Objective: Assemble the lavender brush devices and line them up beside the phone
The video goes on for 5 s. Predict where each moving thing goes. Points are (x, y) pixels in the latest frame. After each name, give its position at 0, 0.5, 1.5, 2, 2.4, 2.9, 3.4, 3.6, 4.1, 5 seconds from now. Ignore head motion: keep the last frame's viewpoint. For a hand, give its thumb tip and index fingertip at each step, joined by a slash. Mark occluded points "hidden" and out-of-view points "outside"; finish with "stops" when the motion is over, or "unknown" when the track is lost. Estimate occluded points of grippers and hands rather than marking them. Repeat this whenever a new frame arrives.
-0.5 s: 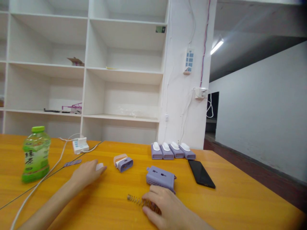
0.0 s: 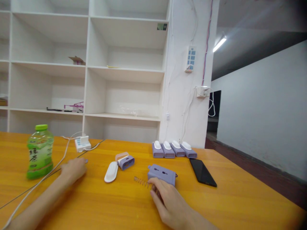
metal coil spring: (146, 183) (146, 199) (174, 200) (155, 183) (155, 183) (156, 182) (161, 184) (163, 186) (164, 189) hidden
flat lavender pusher plate: hidden hidden (147, 171) (152, 178) (151, 178) (151, 180) (156, 177) (157, 179) (157, 181) (153, 182)
right hand: (154, 195)/(148, 187) (151, 199)/(150, 181) (159, 174)/(158, 179) (155, 184)/(153, 182) (155, 185)/(154, 195) (157, 181)/(152, 181) (157, 185)/(156, 187) (158, 187)/(158, 189) (158, 187)/(160, 192) (157, 189)/(157, 195)

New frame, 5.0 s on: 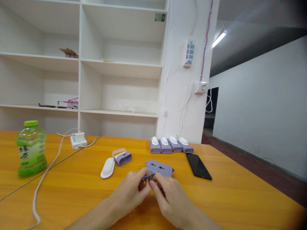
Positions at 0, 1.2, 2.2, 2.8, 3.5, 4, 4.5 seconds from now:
metal coil spring: hidden (166, 199) (161, 181) (162, 182) (160, 183) (159, 184) (157, 190)
flat lavender pusher plate: (149, 177) (150, 173) (159, 198) (160, 199) (160, 198) (158, 199) (153, 203)
lavender end cap: (124, 158) (124, 158) (124, 158) (124, 159) (138, 169) (151, 156) (157, 164)
left hand: (149, 182)/(149, 186) (152, 173)/(156, 176) (117, 155)/(115, 155) (120, 155)/(122, 150) (140, 168)/(134, 171) (147, 155)/(148, 152) (153, 165)/(153, 157)
right hand: (153, 184)/(153, 190) (156, 169)/(153, 178) (153, 175)/(153, 169) (163, 168)/(154, 164) (160, 168)/(152, 172) (158, 169)/(149, 171) (156, 172)/(149, 182)

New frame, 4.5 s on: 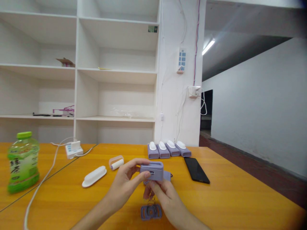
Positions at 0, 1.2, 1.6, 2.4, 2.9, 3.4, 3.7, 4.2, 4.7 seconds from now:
lavender brush body: (164, 177) (164, 177) (164, 177) (164, 177) (164, 177) (164, 177) (164, 177) (154, 176) (153, 177)
metal coil spring: (153, 197) (144, 193) (144, 194) (144, 193) (146, 190) (135, 200) (133, 202) stops
white oval brush head: (94, 176) (94, 176) (94, 176) (94, 176) (94, 176) (97, 174) (95, 177) (103, 177) (153, 168)
flat lavender pusher plate: (151, 212) (141, 205) (142, 206) (141, 206) (142, 202) (118, 205) (115, 206) stops
lavender end cap: (152, 171) (148, 173) (147, 177) (149, 173) (157, 173) (155, 197) (154, 204) stops
left hand: (148, 172)/(149, 163) (146, 179)/(143, 172) (146, 183)/(143, 179) (136, 169)/(141, 163) (126, 155)/(128, 154) (107, 170)/(101, 166) (97, 180)/(97, 173) (107, 178)/(105, 173) (151, 176)/(152, 165)
right hand: (151, 179)/(145, 190) (155, 179)/(152, 162) (152, 185)/(147, 170) (156, 181)/(157, 159) (156, 176)/(156, 160) (154, 181)/(155, 172) (155, 179)/(154, 175) (159, 186)/(160, 168) (157, 187)/(157, 162)

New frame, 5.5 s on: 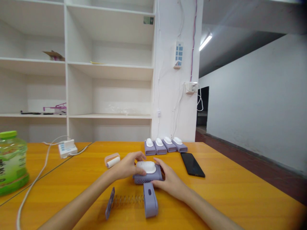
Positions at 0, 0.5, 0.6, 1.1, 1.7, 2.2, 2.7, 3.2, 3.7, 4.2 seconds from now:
left hand: (146, 174)/(146, 161) (142, 174)/(145, 161) (142, 174)/(145, 159) (144, 173)/(142, 163) (148, 174)/(143, 163) (149, 157)/(148, 159) (144, 161)/(144, 166) (116, 161)/(118, 158) (115, 166)/(120, 161) (112, 167)/(115, 163)
right hand: (153, 184)/(154, 159) (153, 184)/(153, 159) (153, 185)/(153, 160) (152, 184)/(153, 163) (152, 184)/(152, 163) (151, 174)/(157, 154) (145, 171)/(155, 152) (149, 185)/(153, 155) (149, 187)/(149, 158) (153, 181)/(157, 154)

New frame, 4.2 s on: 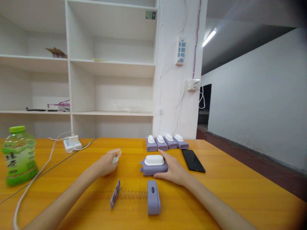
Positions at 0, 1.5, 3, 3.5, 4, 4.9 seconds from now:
white oval brush head: (154, 160) (154, 162) (152, 163) (151, 167) stops
small white roller: (115, 160) (137, 166) (138, 163) (137, 168) stops
left hand: (116, 161)/(119, 157) (140, 162)/(136, 162) (142, 161)/(139, 157) (143, 165)/(135, 166) (141, 162)/(138, 163) (143, 165)/(144, 160)
right hand: (155, 174)/(159, 150) (150, 180)/(154, 152) (147, 179)/(151, 154) (148, 177)/(150, 159) (147, 180)/(152, 159) (148, 181)/(153, 158)

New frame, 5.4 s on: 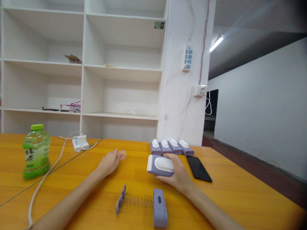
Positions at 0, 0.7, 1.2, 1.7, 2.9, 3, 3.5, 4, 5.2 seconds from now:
lavender brush body: (162, 167) (160, 171) (157, 175) (156, 176) (155, 175) (155, 175) (156, 175) (155, 174) (128, 171)
metal coil spring: (139, 201) (139, 201) (139, 201) (139, 201) (139, 201) (139, 201) (139, 201) (139, 201) (153, 175)
white oval brush head: (164, 164) (162, 164) (159, 168) (157, 168) (157, 168) (157, 167) (157, 167) (157, 166) (127, 163)
flat lavender pusher plate: (121, 199) (121, 199) (121, 199) (121, 199) (121, 199) (121, 199) (121, 199) (121, 199) (143, 174)
lavender end cap: (160, 208) (160, 208) (160, 208) (160, 208) (160, 208) (160, 208) (160, 208) (160, 208) (169, 179)
small white roller: (150, 163) (149, 167) (146, 171) (144, 171) (144, 171) (143, 171) (144, 171) (144, 170) hidden
clear plastic cover: (121, 155) (138, 163) (142, 170) (141, 171) (142, 170) (141, 170) (143, 172) (143, 172) hidden
left hand: (121, 153)/(121, 151) (141, 168)/(140, 158) (144, 182)/(145, 163) (141, 185)/(144, 165) (141, 182)/(139, 176) (141, 182)/(137, 176) (142, 183)/(140, 174) (145, 183)/(144, 172) (124, 181)/(130, 161)
right hand: (159, 176)/(165, 156) (157, 178)/(161, 156) (156, 185)/(159, 158) (154, 187)/(158, 158) (153, 185)/(157, 159) (153, 185)/(157, 159) (153, 184)/(157, 159) (152, 186)/(156, 158) (161, 179)/(162, 179)

